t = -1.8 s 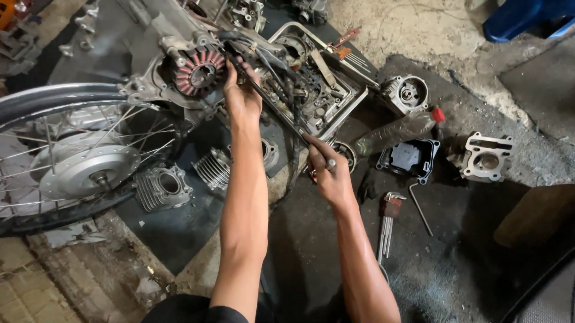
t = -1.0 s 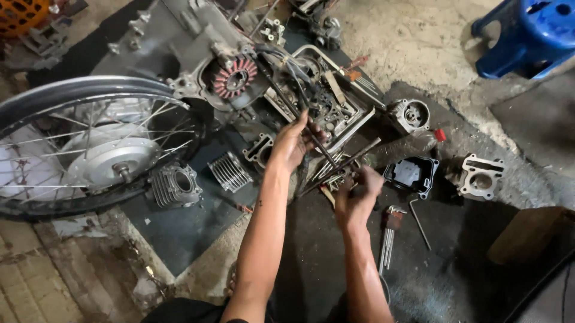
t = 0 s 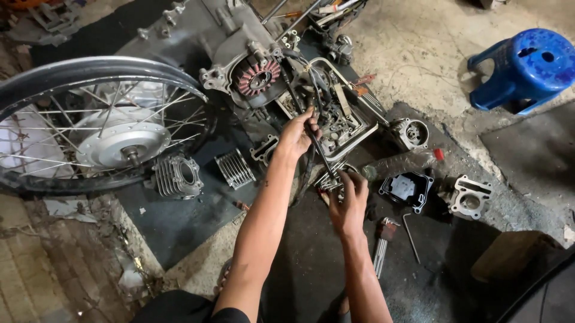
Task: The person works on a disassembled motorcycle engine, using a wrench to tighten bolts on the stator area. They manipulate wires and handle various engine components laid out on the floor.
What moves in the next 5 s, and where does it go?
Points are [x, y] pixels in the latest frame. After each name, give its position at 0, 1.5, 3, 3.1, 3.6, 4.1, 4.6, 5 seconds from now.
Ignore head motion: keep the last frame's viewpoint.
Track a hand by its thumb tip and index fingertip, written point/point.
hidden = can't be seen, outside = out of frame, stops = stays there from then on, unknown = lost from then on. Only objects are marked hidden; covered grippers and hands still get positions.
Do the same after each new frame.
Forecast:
T-handle socket wrench: [311, 134] [322, 139] [320, 137] [314, 139] [320, 139] [335, 129] [329, 136] [329, 136]
left hand: [310, 105]/[312, 114] [315, 107]/[313, 118] [310, 98]/[309, 106] [310, 98]/[309, 106] [309, 101]/[307, 107] [332, 115]/[332, 128] [327, 112]/[324, 123] [323, 110]/[321, 120]
right hand: [331, 188]/[337, 171] [340, 182]/[354, 172] [338, 193]/[345, 189] [342, 187]/[366, 172] [343, 173]/[344, 161] [355, 172]/[355, 151] [347, 178]/[358, 168] [351, 184]/[365, 169]

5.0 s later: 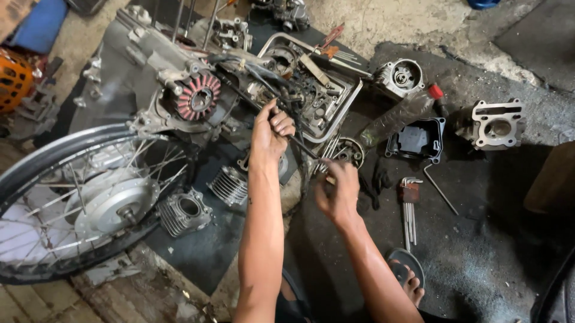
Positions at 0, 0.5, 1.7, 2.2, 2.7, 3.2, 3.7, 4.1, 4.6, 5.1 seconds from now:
T-handle socket wrench: [282, 129] [283, 124] [294, 129] [398, 138] [407, 130] [406, 133] [406, 132] [405, 134] [403, 134] [397, 136]
left hand: [272, 99]/[273, 112] [274, 98]/[278, 111] [296, 107]/[306, 120] [340, 135]/[351, 150] [341, 162]/[337, 155] [343, 164]/[344, 155] [350, 173]/[348, 167] [335, 169]/[342, 158] [347, 165]/[344, 158] [348, 162]/[345, 160]
right hand: [320, 174]/[324, 157] [319, 156]/[321, 162] [322, 150]/[318, 167] [433, 159]/[420, 163] [439, 164]/[427, 159] [435, 165]/[426, 160] [432, 164]/[423, 160] [431, 164]/[423, 160] [429, 163]/[422, 164] [423, 162]/[419, 165]

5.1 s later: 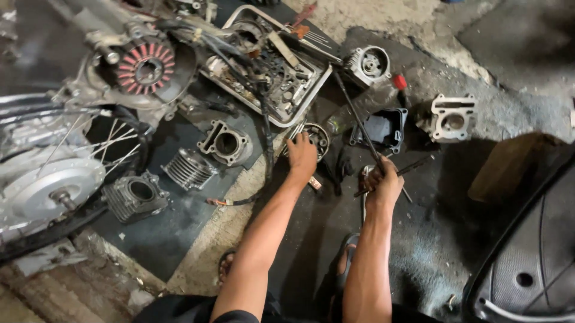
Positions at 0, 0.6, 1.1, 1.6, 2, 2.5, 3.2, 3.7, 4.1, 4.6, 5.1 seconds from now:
T-handle socket wrench: [361, 128] [353, 130] [340, 135] [306, 150] [262, 148] [251, 150] [238, 155] [237, 154] [226, 158] [207, 164] [200, 160]
left hand: [310, 151]/[308, 149] [313, 153]/[311, 149] [297, 144]/[295, 134] [206, 126]/[212, 123] [154, 119]/[165, 109] [154, 115]/[160, 105] [148, 114]/[153, 106] [144, 112]/[149, 103] [133, 113]/[143, 110] [127, 113]/[123, 106] [123, 108]/[128, 107]
right hand: [384, 156]/[380, 158] [382, 160]/[377, 167] [369, 160]/[368, 166] [338, 167]/[333, 169] [315, 173]/[310, 174] [304, 174]/[297, 171] [289, 178]/[283, 176] [294, 174]/[285, 172] [272, 182]/[266, 183] [234, 192]/[230, 185] [214, 188]/[208, 181]

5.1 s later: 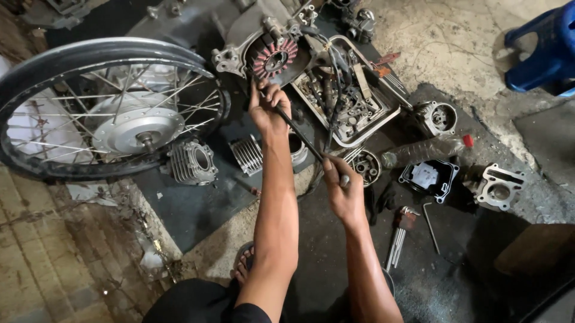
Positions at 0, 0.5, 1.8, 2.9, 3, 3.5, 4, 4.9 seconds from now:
T-handle socket wrench: [305, 142] [289, 141] [296, 145] [297, 146] [297, 149] [294, 146] [297, 150] [297, 150]
left hand: [250, 83]/[256, 83] [278, 111]/[295, 114] [293, 106]/[294, 121] [289, 100]/[290, 113] [290, 99]/[290, 112] [289, 101]/[290, 113] [286, 99]/[286, 112] [283, 96]/[284, 109]
right hand: [325, 163]/[318, 157] [308, 172]/[303, 159] [327, 210]/[331, 208] [322, 203]/[334, 193] [323, 205]/[322, 187] [359, 179]/[349, 191] [323, 199]/[329, 195] [322, 205]/[321, 192]

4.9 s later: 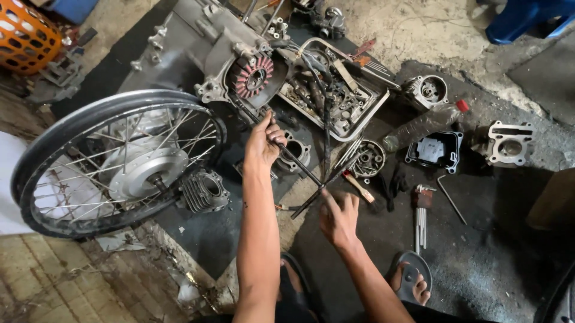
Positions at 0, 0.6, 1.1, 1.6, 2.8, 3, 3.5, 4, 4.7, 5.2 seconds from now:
T-handle socket wrench: [290, 156] [287, 154] [286, 154] [284, 156] [282, 151] [282, 152] [281, 153] [282, 151] [290, 143] [290, 140]
left hand: [267, 109]/[271, 120] [265, 107]/[268, 119] [264, 109]/[268, 119] [262, 106]/[265, 118] [263, 112]/[269, 123] [262, 112]/[268, 123] [261, 113]/[267, 124] [262, 112]/[268, 122] [255, 94]/[263, 104] [254, 91]/[261, 100]
right hand: [325, 203]/[321, 190] [331, 192]/[338, 182] [347, 181]/[332, 185] [354, 176]/[333, 204] [303, 180]/[303, 170] [303, 181]/[302, 172] [301, 181]/[300, 174] [303, 182]/[301, 173] [305, 169]/[304, 156] [305, 165]/[302, 152]

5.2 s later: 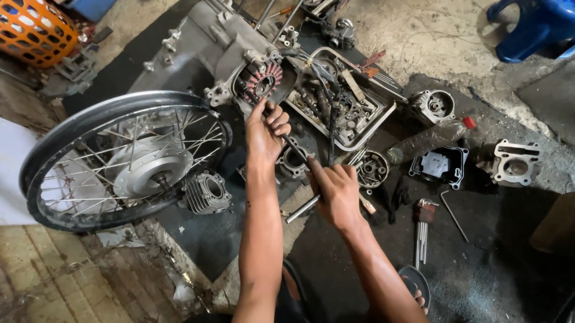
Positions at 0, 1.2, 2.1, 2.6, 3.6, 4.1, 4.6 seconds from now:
T-handle socket wrench: [296, 146] [286, 139] [288, 145] [294, 148] [334, 114] [333, 111] [336, 110]
left hand: [262, 97]/[269, 106] [295, 163]/[342, 190] [349, 149]/[357, 185] [263, 127]/[264, 129] [311, 101]/[308, 95] [316, 100]/[311, 93] [320, 99]/[314, 91]
right hand: [309, 171]/[307, 159] [301, 187]/[315, 196] [313, 188]/[311, 188] [325, 180]/[319, 169] [360, 143]/[359, 128] [359, 142]/[358, 128] [364, 144]/[361, 123]

